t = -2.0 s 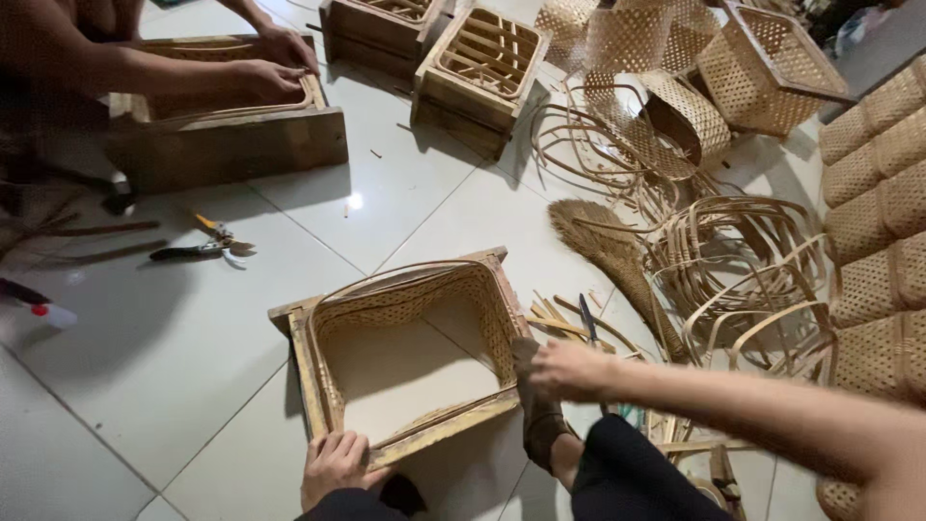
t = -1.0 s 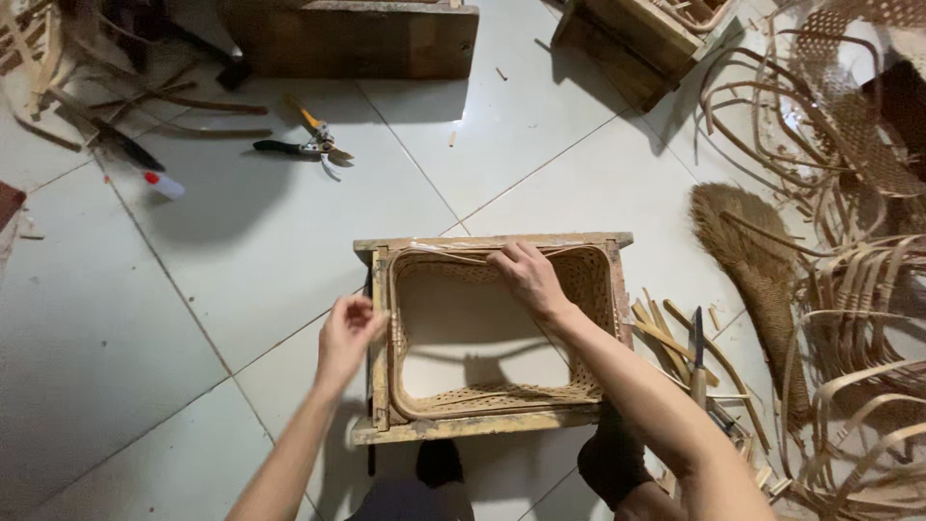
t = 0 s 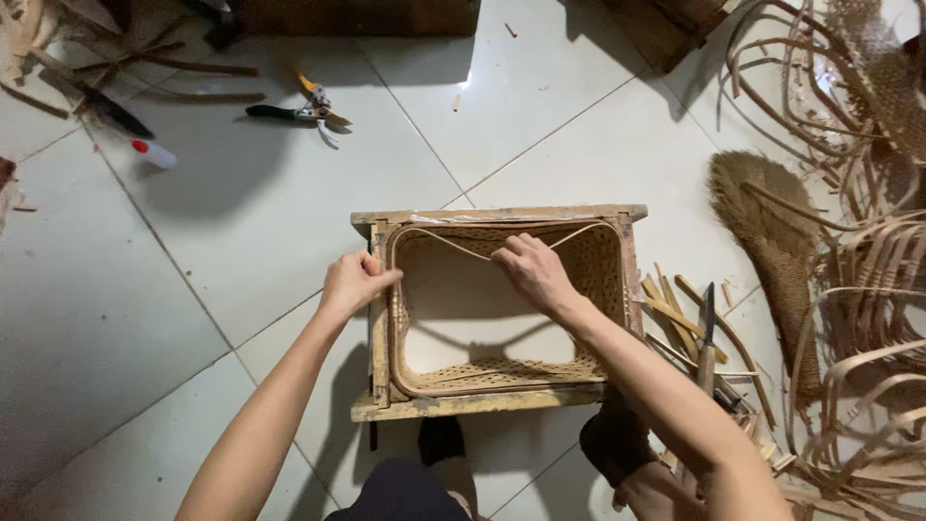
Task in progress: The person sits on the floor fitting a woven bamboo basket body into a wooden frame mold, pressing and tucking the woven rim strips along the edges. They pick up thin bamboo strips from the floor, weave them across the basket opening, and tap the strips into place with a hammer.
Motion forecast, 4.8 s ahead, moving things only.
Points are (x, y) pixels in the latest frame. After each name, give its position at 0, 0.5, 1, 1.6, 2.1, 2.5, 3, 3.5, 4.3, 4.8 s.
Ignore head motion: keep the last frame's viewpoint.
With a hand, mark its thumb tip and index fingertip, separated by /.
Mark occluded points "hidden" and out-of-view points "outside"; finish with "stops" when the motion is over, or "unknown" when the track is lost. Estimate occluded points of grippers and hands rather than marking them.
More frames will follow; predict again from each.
wooden frame mold with woven basket: (501, 311) (492, 316) (483, 313) (477, 312) (478, 311) (487, 312) (493, 320) stops
left hand: (403, 273)/(373, 278) (497, 255)/(513, 228) (513, 268)/(512, 263) (508, 278)/(508, 272) (517, 265)/(516, 258) (515, 269)/(513, 259) (512, 261)/(510, 208) (526, 263)/(501, 207) (518, 268)/(497, 220) (521, 266)/(501, 219)
right hand: (500, 262)/(499, 256) (509, 271)/(498, 258) (613, 301)/(632, 282) (613, 278)/(614, 275) (611, 289)/(619, 284) (667, 391)/(631, 365) (557, 407)/(568, 383) (482, 398)/(471, 385) (472, 389)/(475, 377) (478, 402)/(487, 391)

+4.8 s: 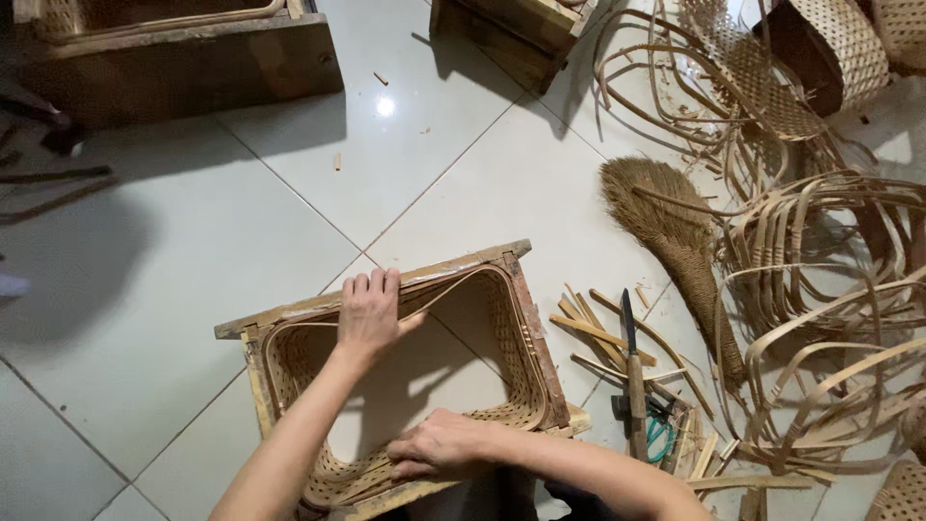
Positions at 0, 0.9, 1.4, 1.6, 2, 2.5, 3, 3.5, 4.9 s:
wooden frame mold with woven basket: (401, 384) (398, 387) (388, 391) (387, 393) (422, 376) (426, 372) (426, 370) (430, 367) (412, 378)
left hand: (424, 316)/(391, 273) (432, 300)/(402, 276) (440, 455)/(442, 439) (445, 453)/(443, 439) (456, 478)/(447, 430) (452, 479)/(441, 442) (453, 480)/(441, 439) (449, 471)/(443, 445) (388, 399)/(378, 375)
right hand: (397, 475)/(410, 456) (400, 460)/(399, 448) (554, 413)/(559, 407) (542, 412)/(547, 407) (400, 409)/(391, 394) (286, 405)/(309, 400) (287, 402)/(311, 399) (289, 408)/(308, 405) (417, 334)/(411, 319)

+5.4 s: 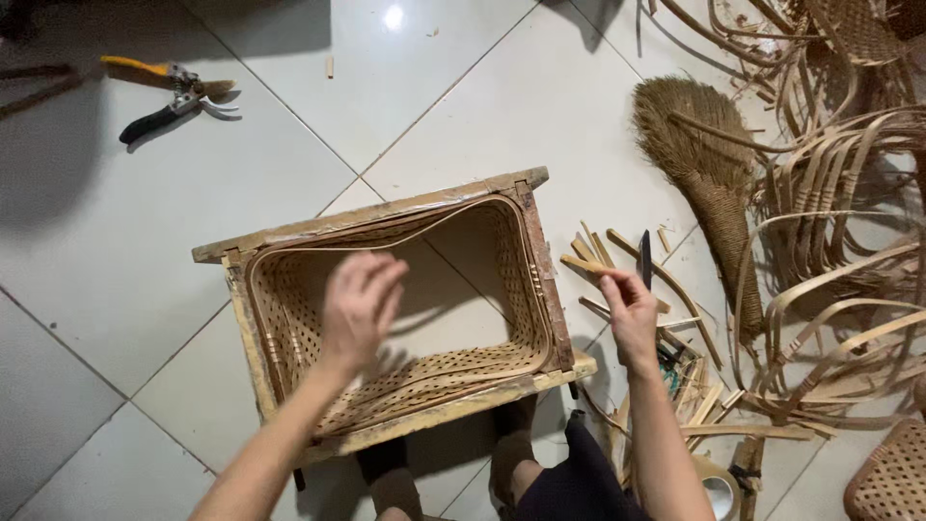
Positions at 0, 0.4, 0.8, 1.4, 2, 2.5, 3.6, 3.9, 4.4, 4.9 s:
wooden frame mold with woven basket: (398, 316) (379, 324) (389, 328) (399, 324) (396, 318) (400, 319) (404, 320) (397, 321) (405, 311) (422, 290)
wooden-handled knife: (645, 272) (645, 331) (645, 324) (612, 178) (595, 141) (574, 150) (536, 118) (603, 187) (615, 379) hidden
left hand: (396, 290)/(399, 271) (373, 239)/(373, 227) (376, 237)/(372, 226) (380, 229)/(378, 226) (381, 230)/(378, 223) (383, 231)/(380, 224) (384, 228)/(377, 218) (385, 226)/(384, 218) (444, 432)/(433, 371) (452, 410)/(436, 354)
right hand: (605, 282)/(600, 276) (645, 296)/(648, 286) (639, 266)/(650, 245) (522, 194)/(511, 184) (495, 190)/(516, 181) (483, 188)/(481, 180) (461, 195)/(476, 185) (506, 185)/(514, 180) (594, 313)/(601, 312) (459, 257)/(450, 247)

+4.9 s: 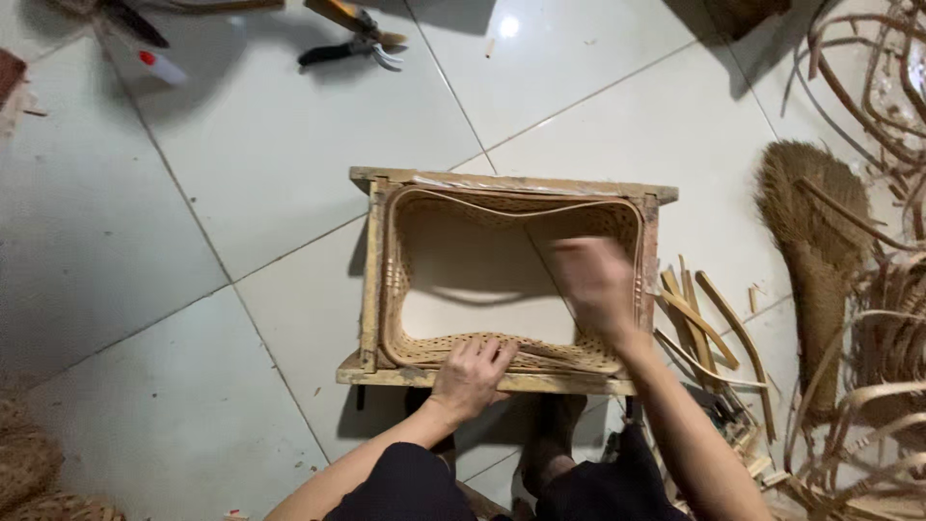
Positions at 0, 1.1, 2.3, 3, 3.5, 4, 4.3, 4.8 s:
wooden frame mold with woven basket: (509, 282) (499, 299) (469, 245) (449, 362) (452, 338) (457, 322) stops
thin bamboo strip: (706, 370) (706, 370) (838, 389) (528, 276) (541, 331) (516, 287) (491, 279) (487, 281)
left hand: (505, 401)/(509, 344) (498, 400)/(496, 364) (521, 362)/(520, 346) (610, 407)/(605, 353) (601, 374)/(600, 367) (581, 332)/(582, 334) (555, 327)/(556, 330) (552, 326)/(551, 317)
right hand: (567, 260)/(560, 249) (413, 273)/(413, 268) (877, 431)/(883, 436) (524, 232)/(538, 215) (537, 228)/(544, 225) (489, 198)/(488, 181) (452, 203)/(451, 201) (446, 212)/(443, 209)

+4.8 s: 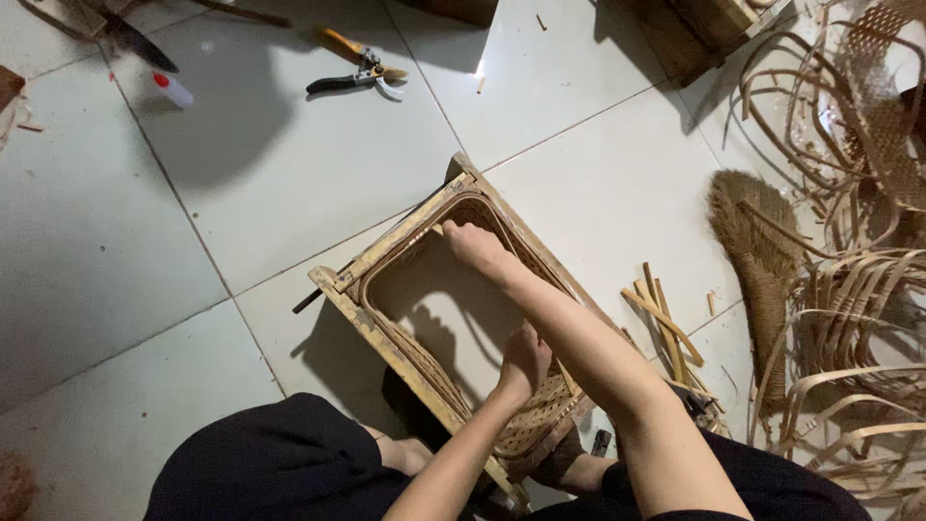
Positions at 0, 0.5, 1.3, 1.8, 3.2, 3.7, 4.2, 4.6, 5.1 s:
wooden frame mold with woven basket: (463, 326) (463, 326) (448, 326) (468, 327) (468, 327) (468, 327) (483, 274) (515, 250) (516, 254)
thin bamboo strip: (492, 282) (509, 296) (536, 242) stops
thin bamboo strip: hidden hidden (703, 252) (518, 300) (472, 315) (473, 297) (521, 280) stops
left hand: (539, 330)/(538, 323) (543, 353)/(534, 359) (504, 452)/(498, 435) (554, 389)/(554, 368) (523, 369)/(515, 371) (473, 313)/(476, 305) (358, 508)/(347, 440) (277, 363)/(288, 332) (458, 349)/(477, 308)
right hand: (446, 227)/(443, 224) (628, 255)/(624, 240) (708, 213)/(707, 212) (500, 238)/(483, 236) (422, 270)/(423, 257) (511, 391)/(522, 382) (520, 390)/(513, 368) (608, 322)/(608, 300) (568, 358)/(563, 350)

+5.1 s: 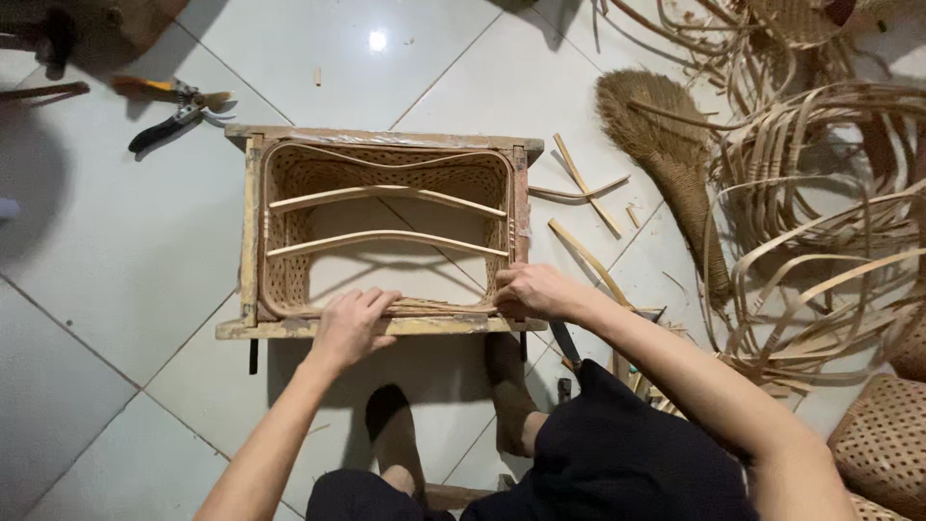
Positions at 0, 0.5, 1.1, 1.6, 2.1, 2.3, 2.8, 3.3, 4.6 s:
wooden frame mold with woven basket: (385, 234) (403, 266) stops
wooden-handled knife: (567, 347) (567, 347) (587, 351) (605, 352) (602, 333) (601, 331) (602, 315) (606, 337) (598, 392)
left hand: (391, 343)/(394, 296) (447, 366)/(434, 340) (444, 358)/(435, 340) (446, 349)/(435, 334) (447, 346)/(436, 332) (448, 347)/(437, 333) (449, 346)/(436, 333) (447, 347)/(434, 333) (449, 375)/(437, 332)
right hand: (503, 311)/(497, 304) (530, 306)/(519, 299) (570, 323)/(578, 315) (513, 349)/(495, 324) (510, 346)/(496, 328) (515, 339)/(502, 327) (513, 341)/(494, 329) (528, 351)/(498, 324) (521, 368)/(495, 333)

